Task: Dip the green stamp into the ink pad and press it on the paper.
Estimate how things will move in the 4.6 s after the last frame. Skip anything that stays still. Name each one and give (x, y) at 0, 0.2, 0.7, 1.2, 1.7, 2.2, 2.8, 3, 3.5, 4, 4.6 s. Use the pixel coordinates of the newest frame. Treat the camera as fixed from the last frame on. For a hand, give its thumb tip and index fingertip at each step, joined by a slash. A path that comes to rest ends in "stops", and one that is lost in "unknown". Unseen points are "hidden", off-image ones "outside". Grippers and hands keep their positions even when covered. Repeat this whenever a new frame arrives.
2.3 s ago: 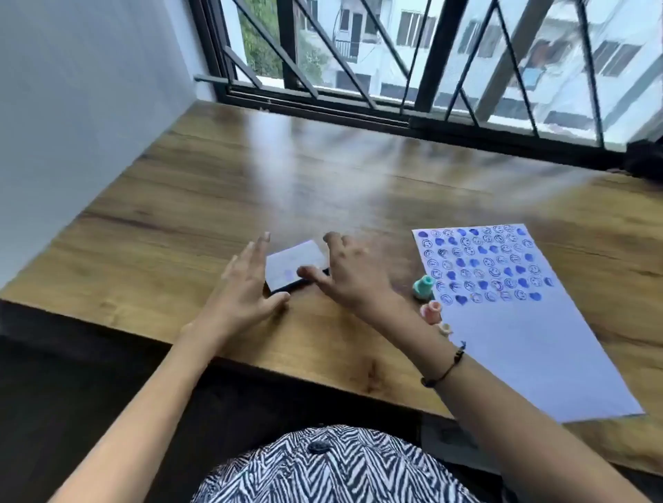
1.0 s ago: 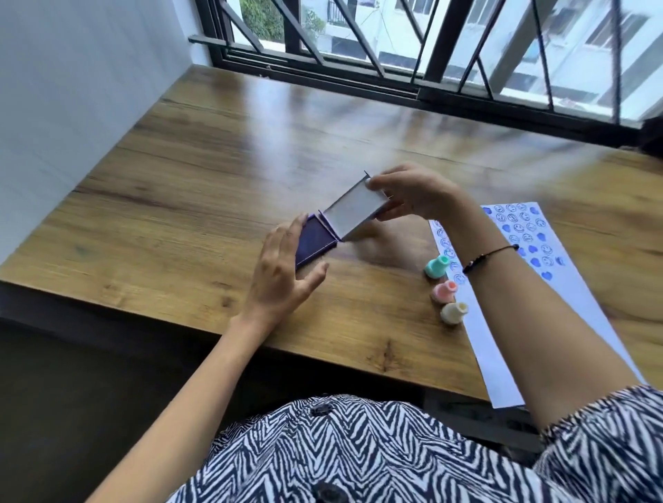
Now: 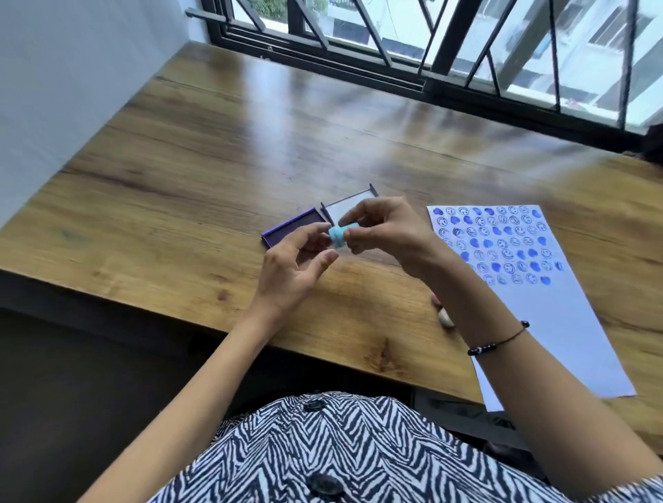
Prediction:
green stamp: (344, 234) (317, 235) (288, 216) (287, 236) (340, 209) (581, 273) (568, 278) (562, 279) (560, 277) (569, 275) (567, 251)
green stamp cap: (334, 238) (309, 237) (255, 238) (257, 239) (286, 237) (493, 258) (513, 265) (510, 267) (511, 266) (511, 267) (545, 242)
left hand: (334, 250)/(330, 221) (311, 246)/(310, 226) (257, 243)/(259, 235) (260, 243)/(260, 234) (289, 240)/(291, 235) (488, 264)/(491, 257) (509, 267)/(505, 263) (507, 268)/(505, 262) (510, 266)/(506, 262) (510, 268)/(508, 264) (543, 248)/(545, 250)
right hand: (345, 237)/(340, 227) (319, 237)/(316, 228) (298, 215)/(289, 214) (295, 233)/(287, 227) (339, 216)/(328, 204) (575, 276)/(574, 266) (577, 277)/(568, 269) (578, 278)/(567, 269) (583, 276)/(569, 271) (585, 275)/(574, 267) (557, 251)/(569, 244)

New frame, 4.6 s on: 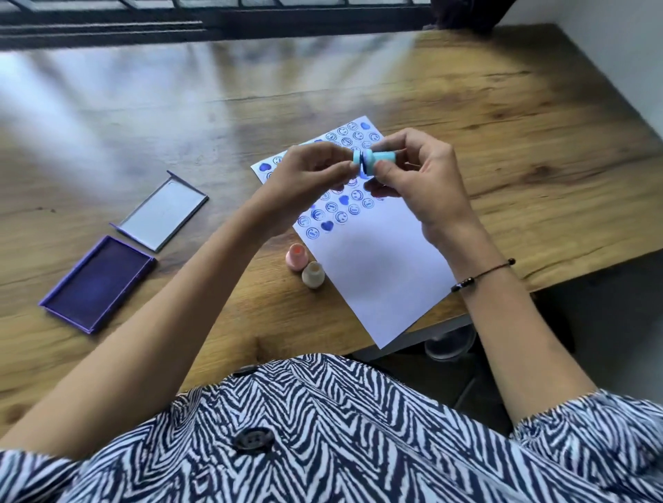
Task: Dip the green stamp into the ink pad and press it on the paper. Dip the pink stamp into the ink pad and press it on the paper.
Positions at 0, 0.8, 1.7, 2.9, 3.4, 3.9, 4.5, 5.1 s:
green stamp: (378, 160) (341, 175) (271, 201) (257, 199) stops
pink stamp: (297, 256) (297, 256) (297, 256) (145, 284) (106, 284) (69, 284) (96, 264) (329, 236)
green stamp cap: (356, 159) (326, 174) hidden hidden hidden hidden hidden hidden
pink stamp cap: hidden hidden hidden (140, 284) (33, 324) (41, 321) (69, 305) (288, 233)
left hand: (357, 166)/(362, 167) (325, 176)/(332, 175) (252, 194)/(261, 194) (143, 277)/(150, 275) (38, 322)/(36, 317) (48, 319)/(41, 311) (70, 302)/(62, 290) (289, 236)/(288, 220)
right hand: (373, 163)/(375, 152) (337, 172)/(337, 166) (266, 198)/(268, 190) (144, 272)/(155, 279) (83, 268)/(69, 274) (75, 263)/(65, 271) (105, 255)/(88, 264) (327, 236)/(323, 232)

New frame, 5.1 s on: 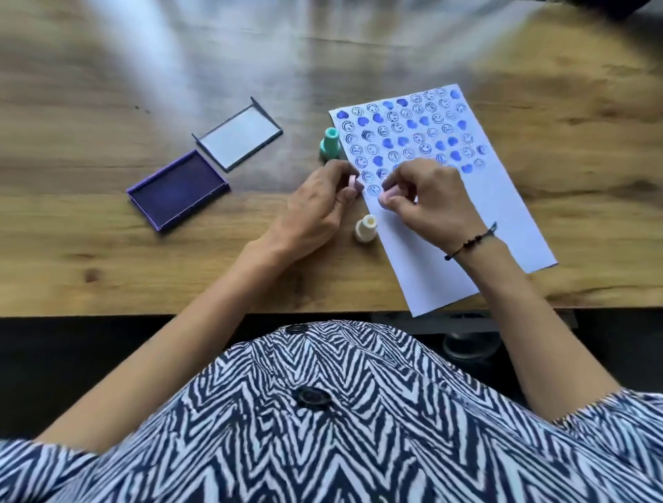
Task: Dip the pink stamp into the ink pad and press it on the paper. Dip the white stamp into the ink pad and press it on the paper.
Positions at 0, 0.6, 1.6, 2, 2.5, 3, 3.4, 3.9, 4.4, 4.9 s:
pink stamp: (392, 195) hidden (366, 173) (341, 167) (325, 167) stops
white stamp: (366, 228) (366, 228) (366, 228) (366, 228) (366, 228) (312, 193) (205, 184) (169, 182) (180, 189) (391, 169)
pink stamp cap: (352, 183) (354, 182) (344, 179) (326, 171) hidden hidden hidden hidden hidden hidden
white stamp cap: hidden hidden hidden hidden hidden (296, 199) (188, 200) (137, 216) (144, 211) (341, 203)
left hand: (353, 184)/(355, 170) (354, 184)/(354, 169) (347, 186)/(351, 173) (328, 171)/(331, 168) (292, 173)/(295, 153) (301, 200)/(307, 189) (179, 196)/(187, 198) (138, 213)/(140, 208) (139, 206)/(140, 201) (340, 208)/(350, 188)
right hand: (389, 195)/(385, 190) (372, 185)/(375, 186) (355, 172)/(359, 165) (327, 166)/(334, 162) (329, 169)/(352, 147) (299, 191)/(306, 189) (198, 174)/(186, 180) (160, 167)/(153, 172) (180, 178)/(168, 182) (383, 173)/(379, 163)

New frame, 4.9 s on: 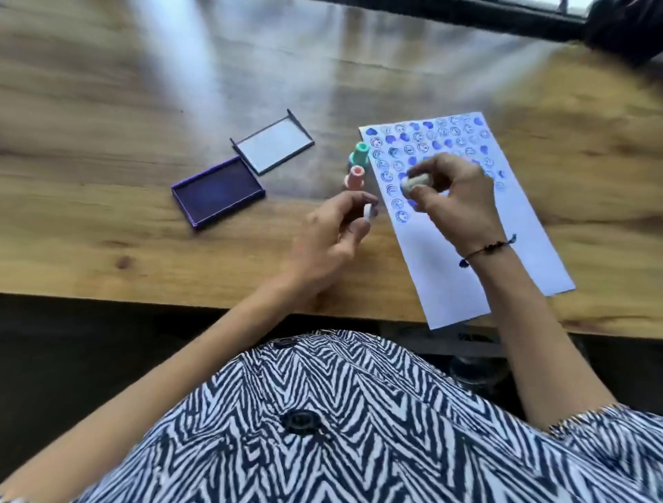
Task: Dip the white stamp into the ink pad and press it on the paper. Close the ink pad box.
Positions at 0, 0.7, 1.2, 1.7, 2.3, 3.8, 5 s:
ink pad box lid: (273, 144) (273, 144) (273, 144) (273, 144) (273, 144) (242, 135) (217, 202)
white stamp: (415, 185) (418, 214) (433, 215) (451, 217) (394, 216) hidden (363, 219)
white stamp cap: (368, 212) (408, 246) (410, 245) (402, 228) (380, 216) hidden hidden
left hand: (367, 216)/(378, 198) (404, 250)/(409, 236) (409, 243)/(410, 233) (404, 229)/(409, 213) (379, 218)/(385, 208) (251, 155)/(211, 112) (157, 128)/(177, 134)
right hand: (409, 187)/(405, 177) (426, 204)/(422, 196) (429, 204)/(420, 197) (437, 212)/(450, 208) (382, 214)/(390, 211) (258, 104)/(228, 146) (197, 238)/(228, 187)

